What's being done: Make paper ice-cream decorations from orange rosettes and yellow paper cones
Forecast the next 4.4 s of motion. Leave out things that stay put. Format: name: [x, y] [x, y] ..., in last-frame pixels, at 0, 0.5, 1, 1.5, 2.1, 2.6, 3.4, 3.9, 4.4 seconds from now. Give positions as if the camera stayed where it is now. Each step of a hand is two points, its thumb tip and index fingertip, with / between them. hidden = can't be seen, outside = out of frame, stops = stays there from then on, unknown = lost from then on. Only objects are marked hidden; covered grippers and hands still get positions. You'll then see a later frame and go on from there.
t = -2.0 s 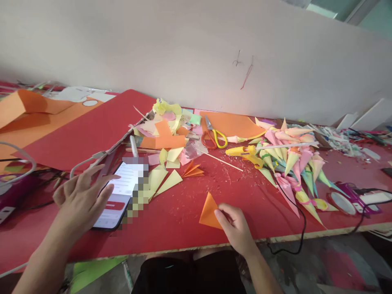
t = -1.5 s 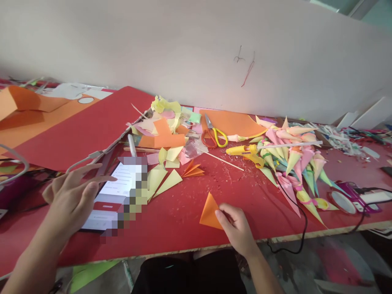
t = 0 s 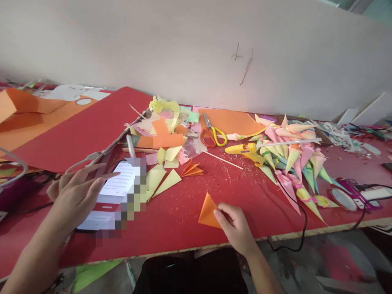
folded orange paper: [208, 212] [208, 212] [208, 212] [208, 211] [214, 206] [211, 206] [209, 216] [210, 219] [212, 221]
left hand: [101, 178]/[116, 176] [105, 183]/[120, 177] [106, 196]/[125, 188] [105, 202]/[123, 194] [209, 210]/[196, 226] [204, 210]/[198, 228] [208, 231]/[207, 218] [202, 225]/[205, 220] [203, 223]/[200, 223]
right hand: [215, 210]/[223, 224] [216, 211]/[221, 224] [215, 211]/[220, 224] [214, 210]/[218, 222] [217, 208]/[218, 213] [217, 216]/[217, 199] [219, 229]/[210, 220] [212, 227]/[210, 229] [216, 220]/[215, 225]

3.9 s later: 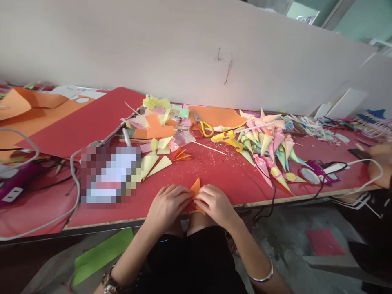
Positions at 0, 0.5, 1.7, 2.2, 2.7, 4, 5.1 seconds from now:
folded orange paper: [195, 194] [196, 196] [196, 197] [194, 198] [193, 199] [196, 207] [199, 238]
left hand: [189, 199]/[191, 196] [188, 197]/[187, 199] [189, 194]/[182, 199] [182, 192]/[182, 193] [181, 192]/[182, 190] [193, 199]/[187, 212] [199, 222]/[194, 230]
right hand: [196, 199]/[195, 202] [200, 194]/[199, 199] [206, 193]/[198, 190] [206, 206]/[194, 196] [197, 214]/[192, 198] [197, 198]/[193, 203] [207, 223]/[194, 223]

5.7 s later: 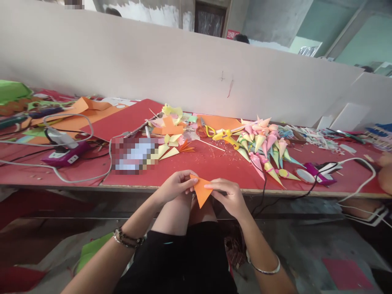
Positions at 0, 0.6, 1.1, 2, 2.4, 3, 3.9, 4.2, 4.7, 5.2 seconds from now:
folded orange paper: [202, 190] [206, 165] [199, 137] [200, 142] [201, 144] [202, 145] [203, 144] [201, 145] [201, 144] [199, 141]
left hand: [200, 180]/[199, 184] [204, 158]/[202, 166] [200, 135]/[194, 142] [197, 142]/[196, 149] [200, 141]/[203, 149] [202, 144]/[200, 151] [202, 142]/[198, 153] [201, 140]/[201, 153] [200, 140]/[199, 153] [198, 139]/[198, 151]
right hand: [211, 191]/[204, 188] [213, 166]/[213, 170] [203, 137]/[206, 140] [200, 141]/[201, 147] [204, 138]/[204, 146] [203, 139]/[197, 142] [205, 136]/[204, 147] [203, 138]/[201, 147] [201, 139]/[203, 149] [199, 140]/[202, 149]

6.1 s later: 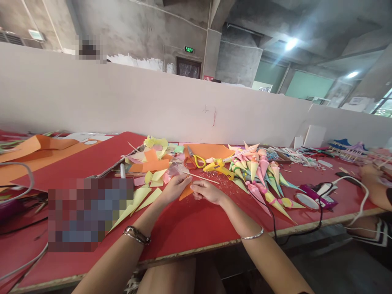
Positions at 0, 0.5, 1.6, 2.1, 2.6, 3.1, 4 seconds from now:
folded orange paper: [186, 193] [164, 165] [179, 189] [175, 197] [169, 192] [164, 192] [183, 175]
thin wooden stick: [202, 178] [202, 178] [202, 178] [202, 180] [199, 188] [195, 182] [187, 181]
left hand: [193, 177]/[185, 186] [159, 160]/[166, 164] [173, 191]/[170, 198] [172, 202]/[166, 207] [167, 201]/[163, 198] [160, 198]/[158, 205] [186, 180]/[185, 189]
right hand: [190, 187]/[197, 193] [188, 189]/[190, 198] [191, 187]/[188, 179] [197, 186]/[196, 177] [198, 185]/[197, 186] [196, 185]/[194, 185] [192, 184]/[191, 191]

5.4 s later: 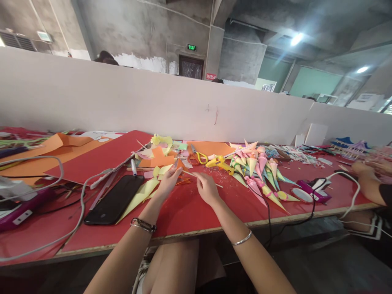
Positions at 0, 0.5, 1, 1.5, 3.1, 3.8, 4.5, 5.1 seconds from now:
folded orange paper: [179, 166] [186, 170] stops
thin wooden stick: [201, 178] [207, 184] stops
left hand: [185, 167]/[185, 174] [190, 173]/[191, 177] [188, 172]/[188, 177] [191, 174]/[192, 180] [189, 171]/[188, 181] [193, 175]/[189, 183] [193, 172]/[189, 184] [192, 171]/[191, 182]
right hand: [199, 179]/[191, 173] [191, 182]/[190, 176] [190, 180]/[191, 178] [192, 180]/[192, 176] [191, 178]/[192, 175] [193, 176]/[191, 182] [192, 179]/[193, 180] [192, 177]/[188, 180]

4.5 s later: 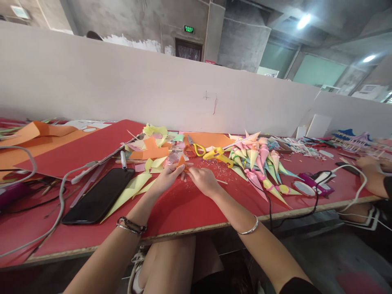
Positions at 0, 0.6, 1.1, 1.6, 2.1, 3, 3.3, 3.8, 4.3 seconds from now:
folded orange paper: [182, 163] [182, 162] [181, 162] [181, 165] [179, 162] [175, 162] [182, 166] [176, 162] [182, 180]
thin wooden stick: [205, 176] [204, 178] [204, 175] [194, 172] [194, 171] [203, 168] [193, 171] [202, 171] [193, 185]
left hand: [188, 165]/[183, 179] [186, 165]/[185, 177] [186, 165]/[184, 178] [185, 166]/[182, 178] [185, 165]/[181, 177] [181, 163]/[179, 172] [187, 168]/[187, 176] [182, 164]/[182, 171] [177, 175]/[176, 186]
right hand: [187, 173]/[188, 174] [187, 171]/[182, 174] [188, 171]/[184, 169] [186, 172]/[185, 181] [187, 171]/[181, 173] [185, 167]/[183, 170] [189, 171]/[189, 180] [184, 170]/[181, 174] [184, 180]/[192, 189]

